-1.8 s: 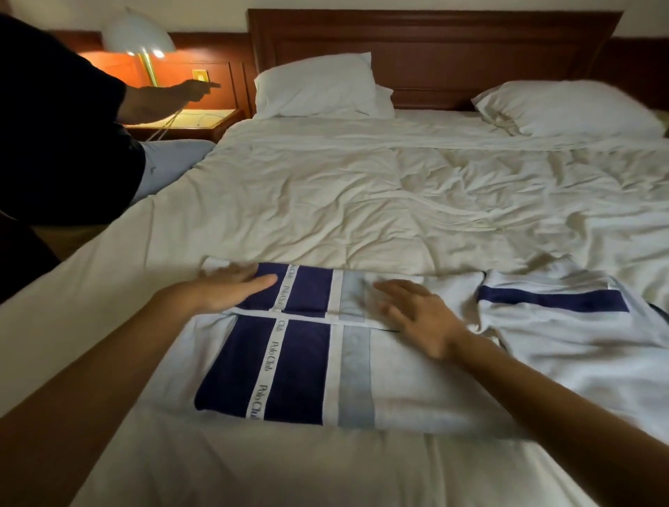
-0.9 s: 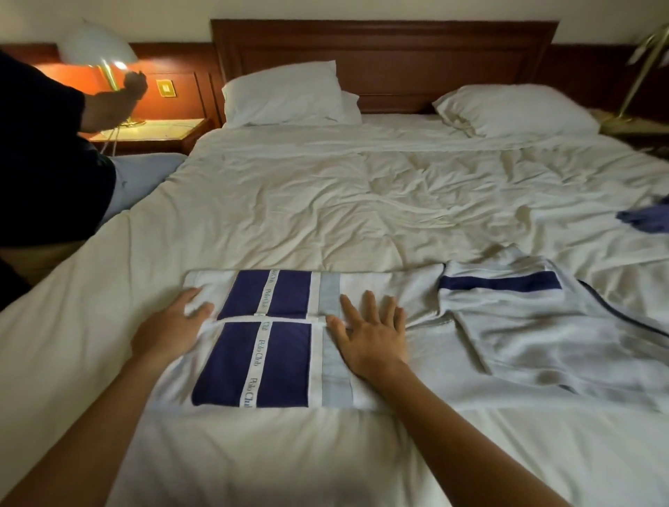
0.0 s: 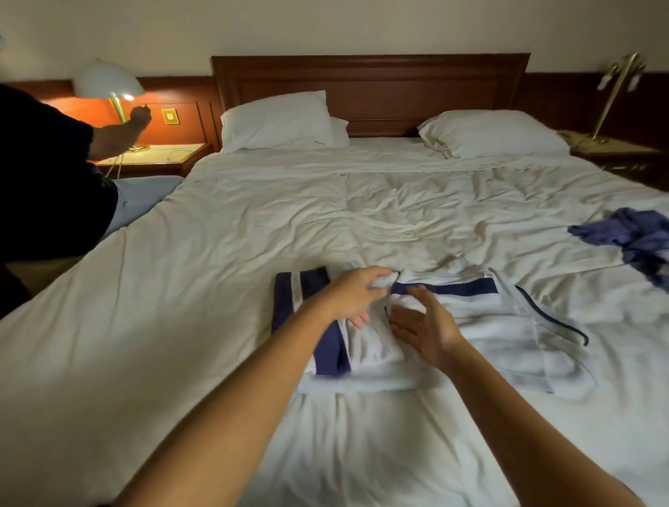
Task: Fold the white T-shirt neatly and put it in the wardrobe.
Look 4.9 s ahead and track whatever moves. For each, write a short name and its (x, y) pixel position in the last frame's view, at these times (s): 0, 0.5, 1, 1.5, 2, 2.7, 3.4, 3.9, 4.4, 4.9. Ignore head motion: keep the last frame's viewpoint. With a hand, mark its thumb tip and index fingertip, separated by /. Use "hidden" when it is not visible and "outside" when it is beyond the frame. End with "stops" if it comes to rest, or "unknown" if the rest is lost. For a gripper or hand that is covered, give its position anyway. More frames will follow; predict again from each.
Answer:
white polo shirt with navy stripes: (423, 329) (423, 331) (425, 333) (418, 335) (421, 334) (424, 331) (427, 335) (405, 336) (397, 332) (325, 342)
left hand: (383, 291)/(391, 276) (322, 325)/(316, 296) (321, 312)/(314, 290) (318, 307)/(309, 286) (327, 294)/(316, 274) (341, 326)/(334, 294) (321, 322)/(315, 300) (408, 316)/(392, 288) (386, 297)/(379, 282) (274, 283)/(284, 285)
right hand: (412, 289)/(399, 294) (360, 326)/(372, 300) (370, 299)/(385, 285) (389, 290)/(387, 279) (378, 264)/(379, 262) (391, 332)/(385, 322) (397, 321)/(392, 307) (500, 290)/(516, 297) (487, 270)/(490, 264) (305, 276)/(310, 263)

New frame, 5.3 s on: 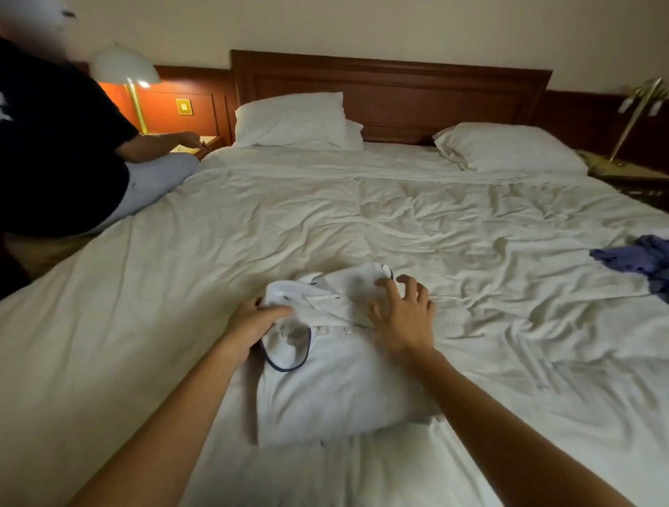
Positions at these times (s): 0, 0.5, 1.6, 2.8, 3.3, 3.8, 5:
white polo shirt with navy stripes: (340, 355) (346, 333) (380, 368) (374, 362) (375, 368) (375, 368) (373, 375)
left hand: (293, 316)/(287, 309) (325, 281)/(313, 253) (311, 324)/(300, 328) (301, 288)/(309, 303) (316, 284)/(304, 292) (327, 324)/(326, 324) (345, 319)/(331, 308)
right hand: (370, 300)/(380, 281) (421, 311)/(425, 302) (455, 342)/(454, 361) (442, 288)/(429, 302) (426, 289)/(433, 291) (408, 317)/(406, 310) (398, 299)/(404, 300)

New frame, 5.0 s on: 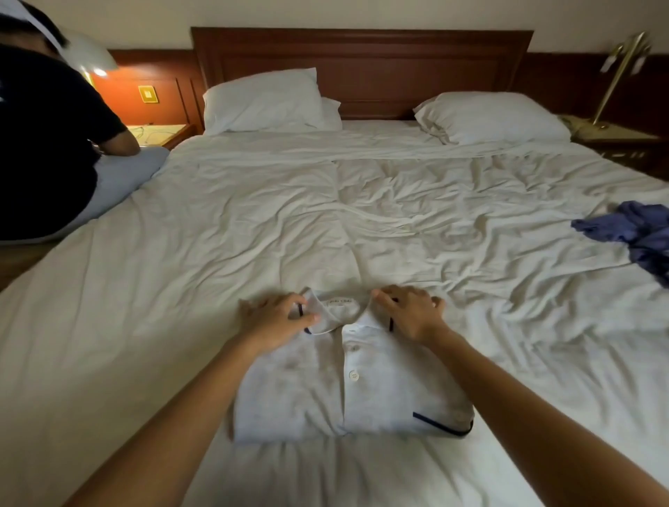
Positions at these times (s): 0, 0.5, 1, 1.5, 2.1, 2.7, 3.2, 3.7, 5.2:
white polo shirt with navy stripes: (351, 371) (348, 371) outside hidden hidden hidden hidden hidden hidden
left hand: (319, 317)/(306, 305) (327, 309)/(301, 315) outside/(227, 23) unknown
right hand: (372, 292)/(380, 290) (362, 307)/(373, 312) outside/(439, 26) unknown

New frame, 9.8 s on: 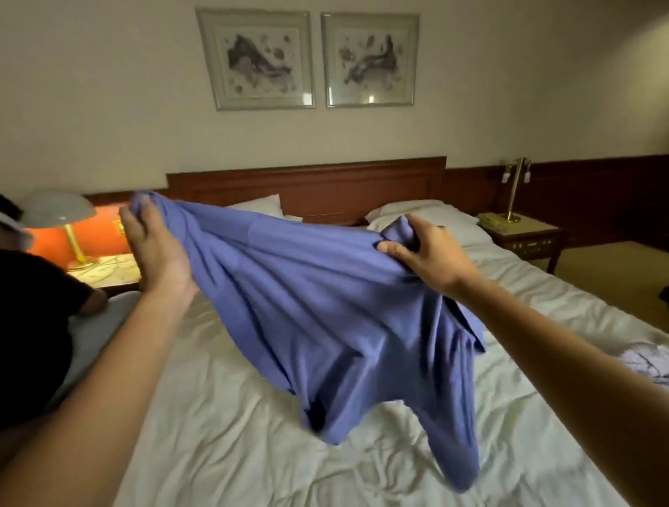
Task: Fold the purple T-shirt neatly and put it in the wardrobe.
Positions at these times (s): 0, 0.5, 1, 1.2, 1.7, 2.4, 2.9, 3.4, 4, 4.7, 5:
purple polo shirt: (340, 314) (304, 450) (298, 459) (298, 444) (334, 439) (332, 443) (366, 436) (345, 431) (329, 458) (340, 427) (337, 445)
left hand: (140, 201)/(152, 197) (234, 404)/(206, 394) (173, 434)/(168, 431) (169, 385)/(173, 383) (315, 365)/(310, 350) (263, 443)/(266, 439) outside/(340, 449) (306, 440)/(314, 451) (285, 483)/(292, 478) (179, 412)/(192, 400) (223, 395)/(221, 402)
right hand: (378, 244)/(410, 244) (369, 414)/(393, 415) (383, 435)/(388, 441) (366, 422)/(363, 415) (391, 383)/(400, 357) (415, 435)/(412, 423) (392, 400)/(387, 367) (445, 398)/(446, 379) (407, 445)/(399, 449) (464, 419)/(510, 411) (436, 401)/(429, 390)

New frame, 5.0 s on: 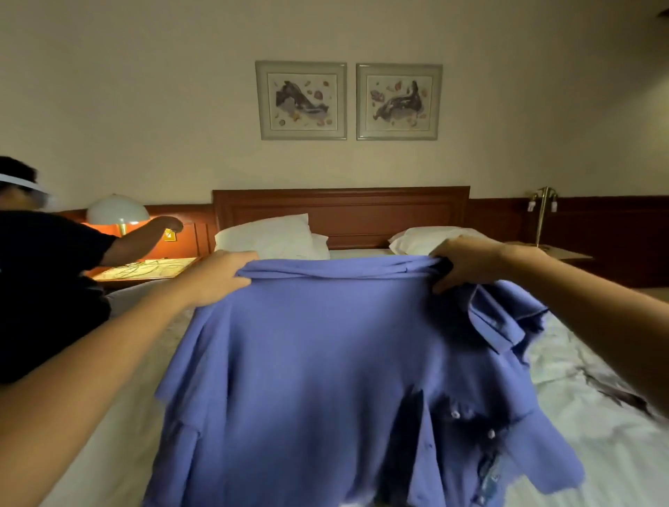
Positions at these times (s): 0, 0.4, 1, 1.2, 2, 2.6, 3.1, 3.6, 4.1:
purple polo shirt: (340, 371) (333, 221) (318, 391) (315, 403) (319, 425) (305, 424) (301, 422) (282, 415) (301, 399)
left hand: (241, 278)/(239, 278) (232, 161)/(252, 147) (224, 452)/(246, 455) (213, 470)/(233, 468) (163, 497)/(170, 479) (154, 466)/(151, 469) (175, 437)/(152, 436) (193, 373)/(190, 370) (240, 347)/(235, 354)
right hand: (433, 295)/(426, 283) (421, 157)/(415, 149) (452, 460)/(416, 441) (460, 487)/(419, 471) (489, 485)/(479, 465) (399, 490)/(391, 448) (306, 460)/(305, 432) (291, 389)/(298, 368) (296, 374)/(303, 358)

